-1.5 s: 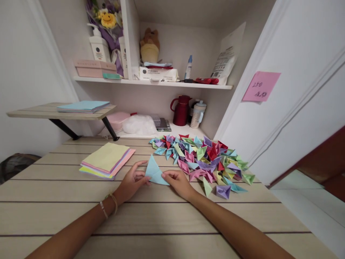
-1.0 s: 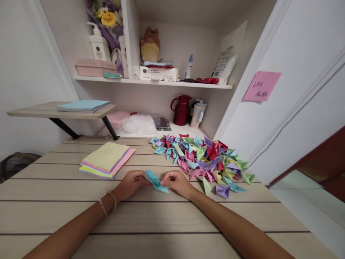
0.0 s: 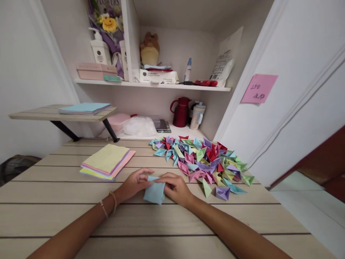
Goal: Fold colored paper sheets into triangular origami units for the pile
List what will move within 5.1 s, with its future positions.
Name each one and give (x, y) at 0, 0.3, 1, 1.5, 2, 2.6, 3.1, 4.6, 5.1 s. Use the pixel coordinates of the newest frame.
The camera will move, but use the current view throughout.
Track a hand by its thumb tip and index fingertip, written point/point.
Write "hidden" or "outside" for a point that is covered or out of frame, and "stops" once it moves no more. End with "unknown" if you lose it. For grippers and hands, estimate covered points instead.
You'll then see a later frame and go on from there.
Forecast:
light blue origami paper: (155, 191) (152, 184) (155, 184) (156, 181) (156, 186) (156, 183) (158, 184) (154, 180) (154, 182)
left hand: (153, 182)/(152, 174) (150, 179)/(147, 176) (150, 181)/(151, 182) (150, 182)/(151, 179) (151, 183)/(152, 184) (152, 191)/(154, 180) (156, 196)/(155, 182) (155, 188)/(154, 180) (154, 187)/(154, 184)
right hand: (163, 187)/(155, 182) (159, 190)/(155, 182) (161, 180)/(160, 180) (163, 180)/(161, 178) (160, 185)/(159, 183) (159, 190)/(156, 178) (158, 189)/(158, 179) (159, 184)/(155, 181) (160, 182)/(156, 184)

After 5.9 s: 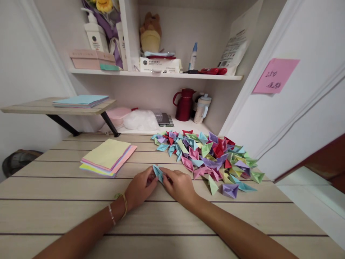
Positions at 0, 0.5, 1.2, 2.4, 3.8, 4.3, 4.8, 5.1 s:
light blue origami paper: (158, 173) (163, 176) (165, 180) (159, 180) (159, 178) stops
left hand: (158, 178)/(161, 171) (160, 181)/(163, 169) (160, 184)/(158, 176) (156, 177)/(154, 163) (155, 176)/(154, 174) (157, 181)/(157, 171) (156, 179)/(153, 163) (156, 178)/(153, 167)
right hand: (165, 178)/(160, 169) (166, 176)/(161, 172) (163, 180)/(160, 180) (163, 183)/(155, 168) (165, 174)/(164, 174) (162, 180)/(158, 172) (162, 179)/(158, 172) (163, 178)/(156, 176)

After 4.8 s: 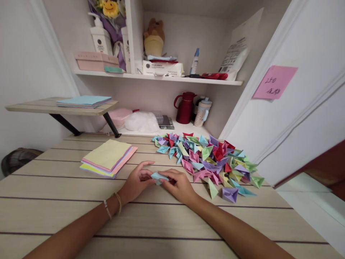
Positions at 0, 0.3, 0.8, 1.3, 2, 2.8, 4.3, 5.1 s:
left hand: (156, 181)/(153, 165) (156, 180)/(154, 169) (159, 184)/(159, 178) (159, 180)/(160, 177) (160, 185)/(159, 183) (158, 184)/(157, 179) (156, 185)/(161, 177) (159, 187)/(158, 176)
right hand: (162, 181)/(158, 173) (163, 180)/(156, 178) (165, 183)/(160, 176) (165, 180)/(162, 176) (164, 184)/(161, 178) (162, 183)/(162, 178) (163, 186)/(161, 185) (161, 185)/(158, 183)

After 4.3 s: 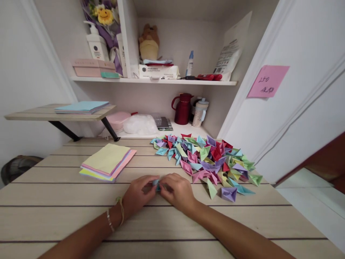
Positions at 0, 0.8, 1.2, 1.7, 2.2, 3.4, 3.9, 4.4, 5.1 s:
light blue origami paper: (157, 186) (156, 183) (154, 180) (167, 162) hidden hidden hidden hidden hidden
pale yellow origami paper: (107, 158) (107, 158) (107, 158) (107, 158) (108, 157) (161, 171) (160, 166) (156, 167) (154, 164)
left hand: (156, 188)/(160, 180) (158, 190)/(157, 178) (156, 184)/(152, 180) (144, 172)/(141, 160) (117, 165)/(112, 156) (152, 197)/(149, 162) (145, 173)/(144, 178) (141, 168)/(137, 168) (145, 173)/(146, 164)
right hand: (163, 188)/(160, 188) (160, 187)/(158, 185) (159, 187)/(158, 183) (178, 167)/(176, 164) (211, 144)/(213, 142) (173, 175)/(170, 169) (174, 171)/(174, 179) (169, 187)/(163, 172) (169, 182)/(166, 164)

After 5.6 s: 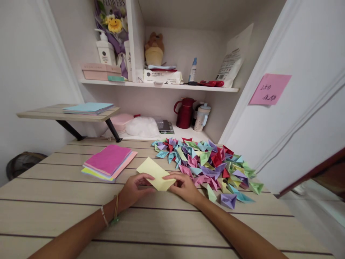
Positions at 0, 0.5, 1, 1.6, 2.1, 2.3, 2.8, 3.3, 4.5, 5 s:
pale yellow origami paper: (155, 174) (152, 170) (155, 169) (158, 175) (156, 173) (157, 176) (159, 186) (161, 183) (154, 194) (160, 189)
left hand: (153, 191)/(153, 181) (152, 187)/(151, 183) (152, 180)/(152, 174) (152, 184)/(154, 171) (151, 181)/(149, 174) (153, 182)/(151, 172) (154, 187)/(154, 184) (155, 190)/(155, 186) (153, 182)/(151, 179) (154, 194)/(154, 186)
right hand: (167, 189)/(163, 179) (168, 180)/(169, 181) (163, 185)/(163, 184) (161, 196)/(161, 172) (166, 180)/(163, 174) (166, 181)/(163, 184) (164, 189)/(167, 190) (165, 188)/(165, 189) (164, 200)/(156, 191) (167, 182)/(166, 185)

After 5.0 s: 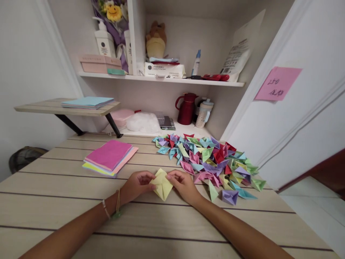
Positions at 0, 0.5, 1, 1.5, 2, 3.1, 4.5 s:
pale yellow origami paper: (162, 185) (161, 185) (164, 180) (161, 180) (160, 177) (160, 180) (156, 185)
left hand: (155, 189)/(156, 182) (155, 179)/(154, 175) (156, 183)/(157, 181) (155, 180)/(156, 178) (157, 180)/(156, 179) (161, 186)/(162, 180) (159, 192)/(157, 188)
right hand: (168, 177)/(167, 180) (165, 185)/(164, 182) (165, 185)/(163, 176) (164, 183)/(159, 182) (164, 183)/(161, 183) (166, 179)/(166, 180) (163, 187)/(157, 183)

